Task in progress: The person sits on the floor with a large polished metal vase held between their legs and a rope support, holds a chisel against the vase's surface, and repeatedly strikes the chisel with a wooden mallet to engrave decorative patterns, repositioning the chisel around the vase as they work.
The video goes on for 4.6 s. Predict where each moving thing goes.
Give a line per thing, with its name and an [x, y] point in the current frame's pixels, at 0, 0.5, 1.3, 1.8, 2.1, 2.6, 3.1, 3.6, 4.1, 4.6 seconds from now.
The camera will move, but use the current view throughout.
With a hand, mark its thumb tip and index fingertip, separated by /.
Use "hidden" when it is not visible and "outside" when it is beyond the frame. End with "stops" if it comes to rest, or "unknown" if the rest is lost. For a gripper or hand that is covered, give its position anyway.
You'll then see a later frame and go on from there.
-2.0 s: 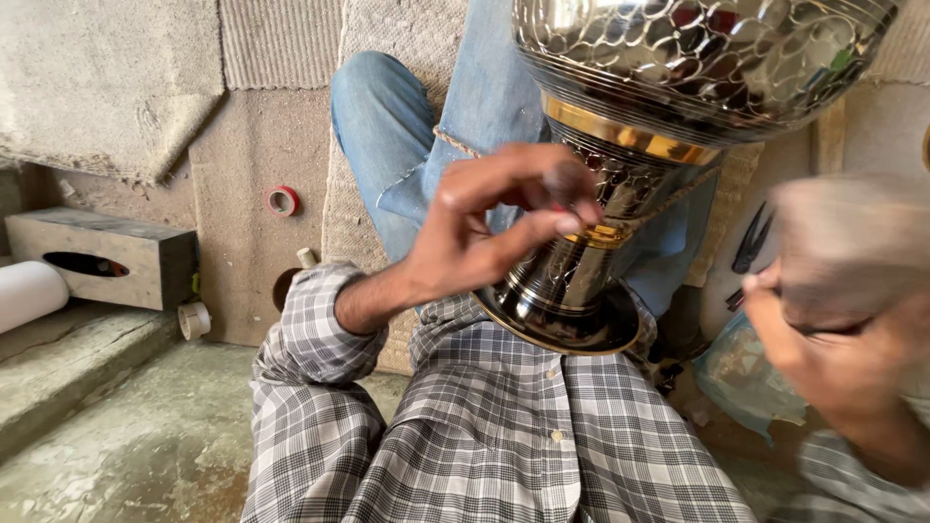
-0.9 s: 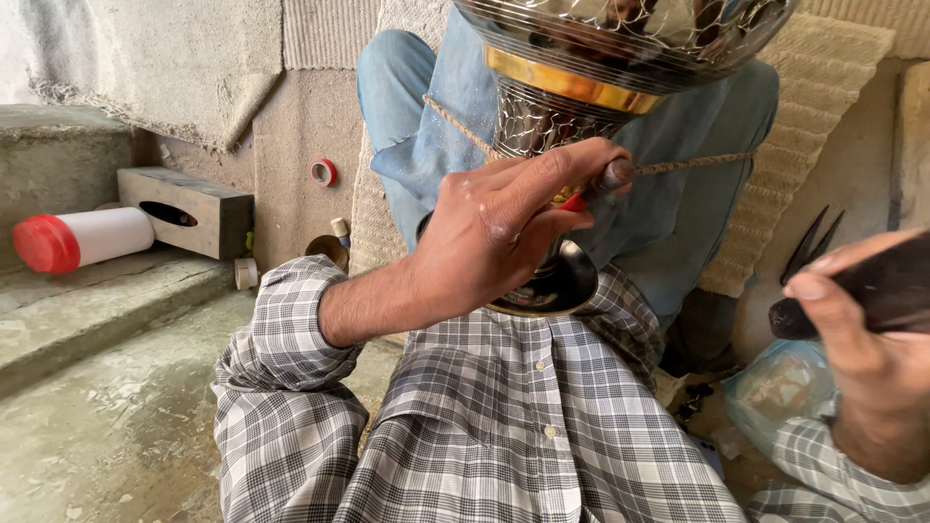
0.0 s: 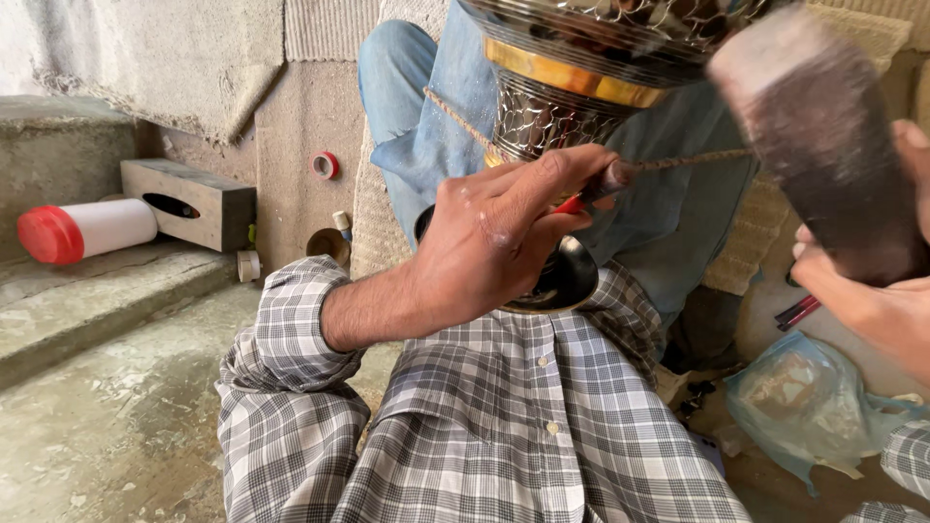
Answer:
metal chisel with red band: [581, 199] [582, 207] [588, 212] [587, 209] [590, 216] [639, 229] [636, 263] [633, 278] [625, 231] [619, 227]
dark wooden mallet stick: [828, 160] [928, 227] [759, 198] [846, 164] [775, 201] [859, 238] [755, 289] [805, 334] [872, 309] [784, 215]
left hand: [575, 217]/[597, 157] [580, 228]/[599, 170] [585, 223]/[616, 175] [587, 224]/[597, 183] [592, 232]/[605, 189] [613, 246]/[683, 189] [620, 286]/[698, 249] [615, 293]/[670, 272] [605, 259]/[666, 193] [595, 244]/[647, 189]
right hand: [792, 248]/[830, 168] [845, 252]/[868, 247] [822, 264]/[838, 229] [824, 250]/[824, 197] [842, 267]/[850, 206] [759, 298]/[813, 251] [686, 316]/[763, 273] [675, 317]/[751, 306] [758, 304]/[893, 267] [782, 279]/[828, 234]

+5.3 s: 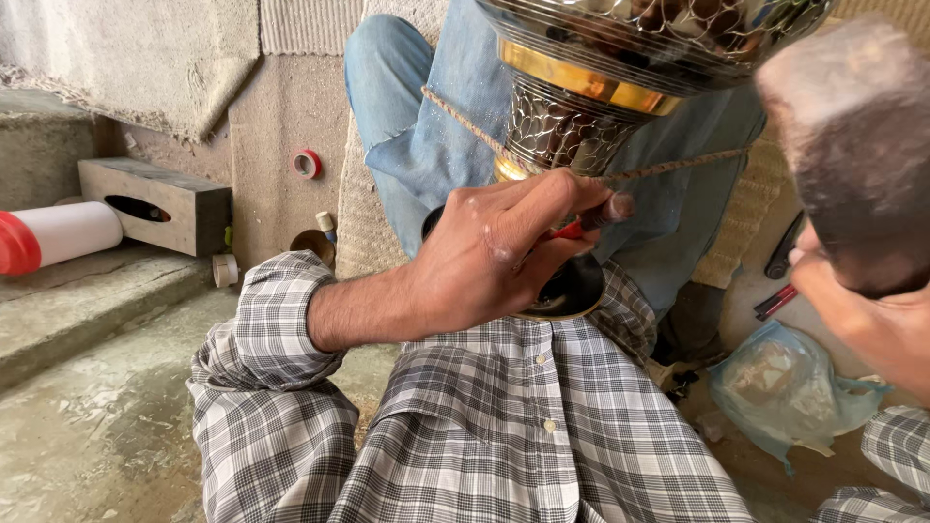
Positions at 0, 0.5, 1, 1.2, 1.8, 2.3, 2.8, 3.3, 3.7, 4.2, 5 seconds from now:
metal chisel with red band: [583, 224] [629, 237] [643, 271] [633, 244] [621, 234] [605, 225] [646, 241] [617, 200] [695, 307] [702, 352] [719, 338]
dark wooden mallet stick: [865, 167] [781, 250] [839, 308] [781, 277] [790, 240] [790, 227] [829, 245] [859, 337] [926, 388] outside outside
left hand: [585, 246]/[592, 202] [605, 260]/[663, 209] [624, 280]/[701, 247] [615, 270]/[690, 229] [606, 260]/[650, 203] [605, 253]/[632, 198] [616, 264]/[688, 219] [613, 238]/[650, 165] [664, 322]/[775, 304] [656, 354]/[776, 399] [682, 351]/[799, 367]
right hand: [799, 261]/[814, 183] [774, 303]/[858, 243] [715, 317]/[807, 280] [709, 319]/[782, 276] [774, 302]/[822, 257] [795, 294]/[851, 213] [788, 300]/[885, 235] [756, 283]/[871, 287] [781, 350]/outside [827, 505]/[888, 493] [862, 442]/[909, 460]

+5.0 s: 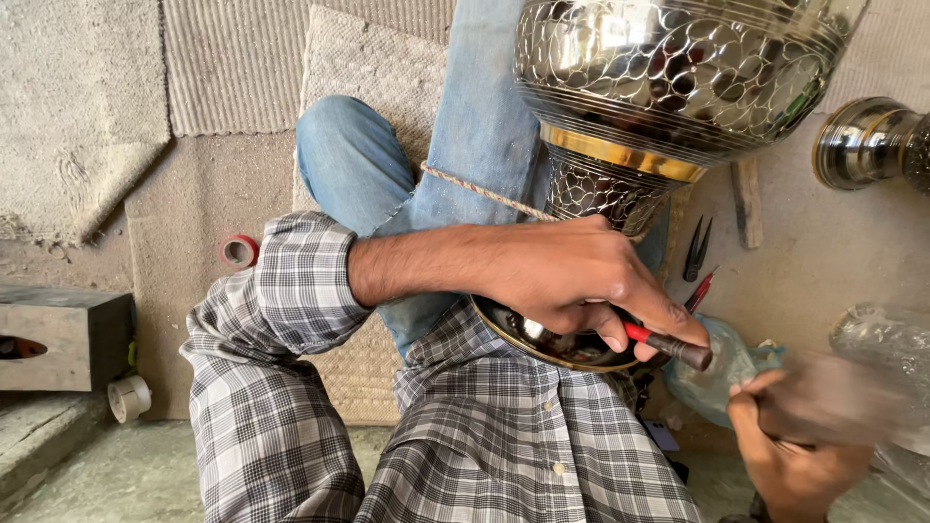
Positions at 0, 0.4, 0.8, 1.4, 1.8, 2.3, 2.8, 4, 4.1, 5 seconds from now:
metal chisel with red band: [650, 338] [656, 348] [664, 356] [664, 363] [667, 337] [666, 332] [606, 285] [679, 328] [680, 328] [665, 388]
dark wooden mallet stick: [828, 407] [871, 442] [882, 436] [895, 486] [925, 440] [928, 388] [767, 245] [914, 422] [929, 430] [812, 465]
left hand: [624, 357]/[712, 348] [623, 354]/[715, 357] [632, 362]/[735, 374] [634, 363]/[733, 391] [633, 335]/[720, 324] [638, 330]/[713, 314] [610, 309]/[619, 242] [654, 355]/[737, 307] [649, 358]/[742, 318] [647, 378]/[731, 423]
right hand: [746, 393]/[778, 397] [760, 394]/[790, 392] [777, 405]/[865, 401] [792, 406]/[826, 410] [833, 405]/[887, 410] [839, 382]/[872, 384] [842, 285]/[811, 242] [798, 403]/[901, 355] [815, 410]/[897, 400] [857, 440]/[886, 449]

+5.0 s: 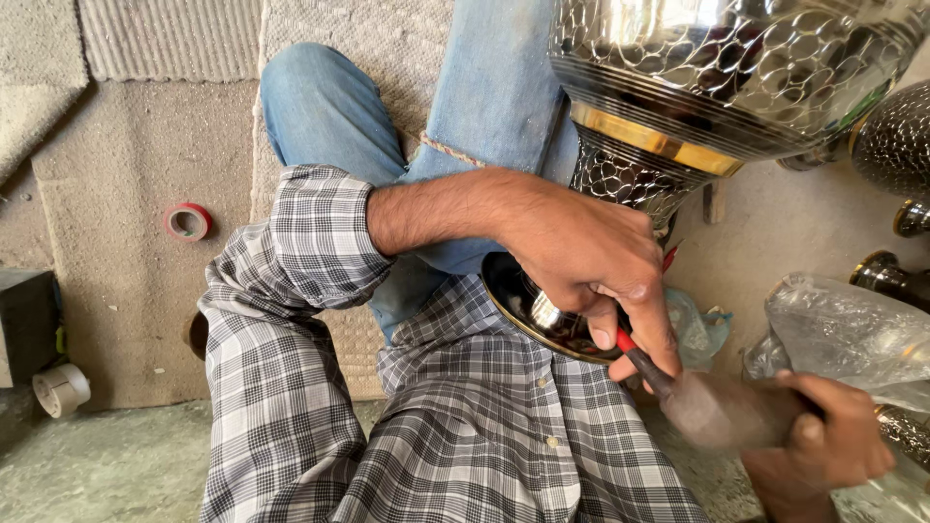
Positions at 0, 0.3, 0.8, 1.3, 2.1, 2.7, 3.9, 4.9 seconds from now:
metal chisel with red band: [635, 356] [660, 344] [656, 345] [656, 309] [573, 249] [568, 250] [647, 294] [545, 246]
dark wooden mallet stick: [741, 413] [858, 457] [823, 459] [871, 365] [723, 196] hidden [850, 366] [690, 204]
left hand: [618, 346]/[694, 387] [629, 337]/[719, 377] [627, 339]/[716, 373] [602, 284]/[703, 296] [583, 273]/[582, 217] [586, 279]/[569, 225] [621, 313]/[685, 273] [563, 267]/[539, 217]
right hand: [779, 390]/[802, 398] [794, 387]/[814, 405] [802, 376]/[818, 392] [802, 348]/[825, 348] [813, 239]/[775, 181] [784, 211]/[757, 170] [858, 342]/[860, 353] [771, 227]/[708, 176]

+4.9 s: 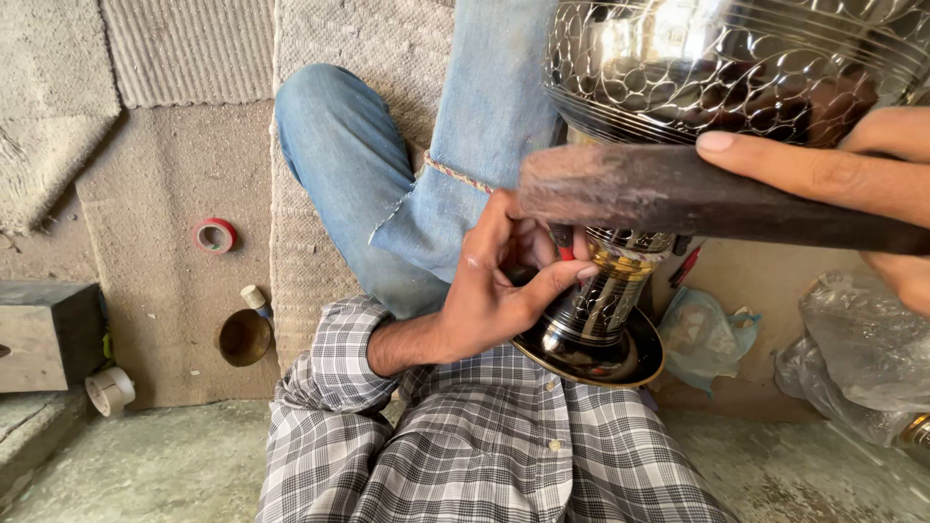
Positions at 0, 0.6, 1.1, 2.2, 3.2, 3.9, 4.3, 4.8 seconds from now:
large engraved metal vase: [661, 134] [661, 134] [661, 134] [599, 135] [571, 129] [563, 132] stops
metal chisel with red band: [565, 247] [567, 236] [582, 242] [370, 204] [383, 220] [544, 219] [544, 230] [546, 244]
dark wooden mallet stick: [719, 196] [771, 101] [757, 159] [662, 306] [636, 256] [657, 248] [663, 277] [604, 244]
left hand: [584, 268]/[558, 217] [587, 268]/[565, 215] [587, 271]/[586, 217] [394, 208]/[337, 177] [420, 229]/[376, 195] [527, 234]/[580, 183] [514, 235]/[592, 201] [519, 247]/[596, 220]
right hand: [808, 219]/[739, 167] [805, 212]/[758, 145] [796, 260]/[767, 188] [540, 345]/[573, 287] [540, 315]/[568, 265] [568, 256]/[609, 225] [595, 284]/[667, 264] [603, 269]/[636, 256]

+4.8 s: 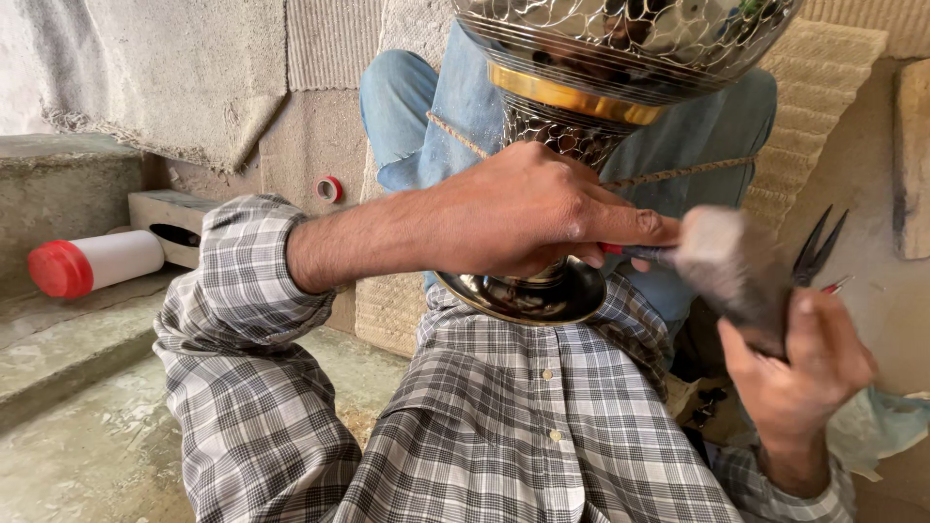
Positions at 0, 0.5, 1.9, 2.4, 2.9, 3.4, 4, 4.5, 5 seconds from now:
metal chisel with red band: [628, 250] [597, 208] [604, 213] [645, 258] [640, 305] [637, 314] [634, 248] [605, 230] [588, 232]
dark wooden mallet stick: [741, 279] [844, 170] [757, 209] [834, 274] [769, 384] [823, 426] [897, 271] outside [874, 137]
left hand: [600, 251]/[690, 228] [575, 223]/[620, 163] [593, 236]/[635, 182] [618, 279]/[705, 242] [610, 316]/[702, 330] [611, 318]/[698, 332] [613, 262]/[669, 220] [601, 254]/[628, 198] [588, 256]/[594, 199]
right hand: [736, 311]/[783, 300] [800, 276]/[826, 213] [788, 287]/[815, 250] [726, 323]/[816, 274] [699, 329]/[732, 331] [715, 327]/[773, 348] [799, 304]/[836, 281] [881, 271]/[918, 271] [867, 274]/[861, 182]

